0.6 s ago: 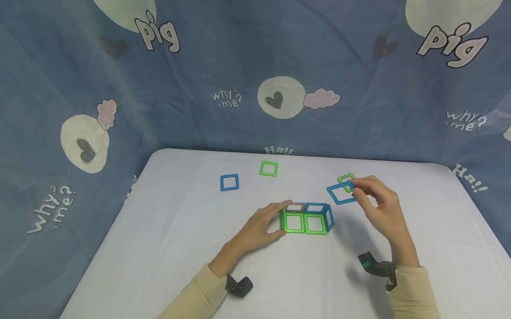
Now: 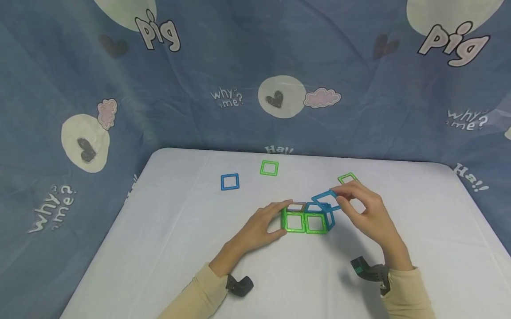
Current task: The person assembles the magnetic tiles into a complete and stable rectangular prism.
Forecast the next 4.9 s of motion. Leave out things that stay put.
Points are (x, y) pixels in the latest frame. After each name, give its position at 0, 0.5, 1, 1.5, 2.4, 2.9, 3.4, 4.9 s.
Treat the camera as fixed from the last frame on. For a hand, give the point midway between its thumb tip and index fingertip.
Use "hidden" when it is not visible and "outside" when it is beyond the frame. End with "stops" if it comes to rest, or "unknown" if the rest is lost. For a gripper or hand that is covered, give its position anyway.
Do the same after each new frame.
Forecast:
blue square magnetic tile: (327, 201) (317, 208) (310, 215) (304, 221) (297, 229) stops
right hand: (327, 197) (316, 204) (305, 211) (298, 216) (286, 226) stops

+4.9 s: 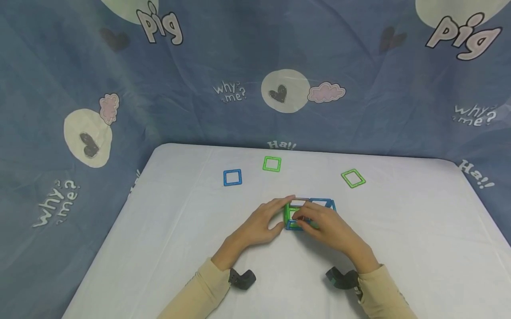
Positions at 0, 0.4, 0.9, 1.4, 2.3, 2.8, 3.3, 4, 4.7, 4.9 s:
right hand: (287, 221) (288, 220) (301, 205) (320, 191) (340, 186) (341, 190) (342, 191) (346, 194) (348, 193) (349, 190)

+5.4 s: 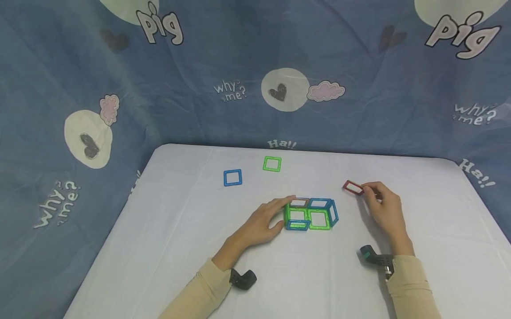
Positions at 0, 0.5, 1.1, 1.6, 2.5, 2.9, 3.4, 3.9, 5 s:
red and green square magnetic tile: (354, 188) (356, 188) (355, 189) (352, 194) (340, 206) (333, 213) (329, 218) (326, 221) (323, 224)
right hand: (356, 187) (359, 185) (358, 185) (356, 189) (344, 203) (337, 209) (333, 213) (330, 215) (326, 219)

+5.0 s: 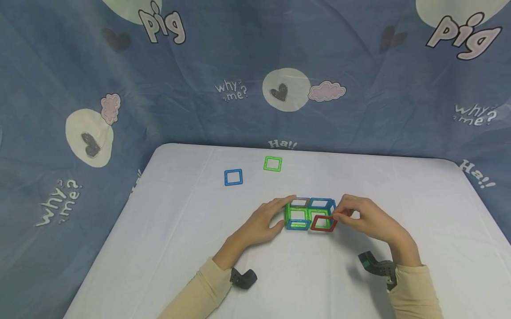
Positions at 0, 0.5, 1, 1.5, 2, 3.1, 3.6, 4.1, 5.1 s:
right hand: (327, 219) (324, 220) (323, 221) (324, 221) (322, 218) (320, 226) (321, 228) stops

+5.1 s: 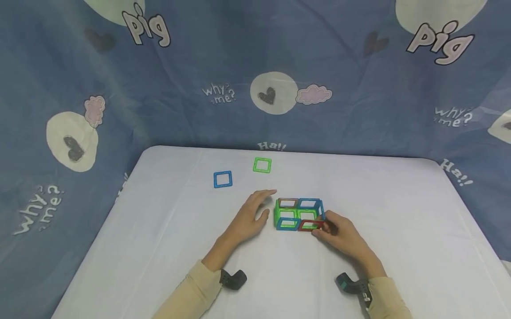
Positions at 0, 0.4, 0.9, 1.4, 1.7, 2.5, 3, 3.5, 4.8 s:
green square magnetic tile: (262, 165) (262, 165) (262, 165) (263, 166) (262, 166) (260, 177) (258, 185) (264, 183) (306, 202)
left hand: (264, 199) (258, 188) (254, 178) (253, 173) (253, 175) (255, 183) (255, 185) (263, 184) (305, 207)

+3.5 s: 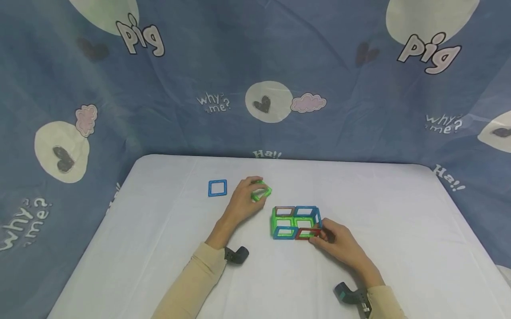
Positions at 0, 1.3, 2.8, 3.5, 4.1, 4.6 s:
green square magnetic tile: (260, 191) (303, 209) (309, 218) stops
left hand: (259, 192) (301, 215) (304, 227) (300, 217) (272, 191) (242, 179)

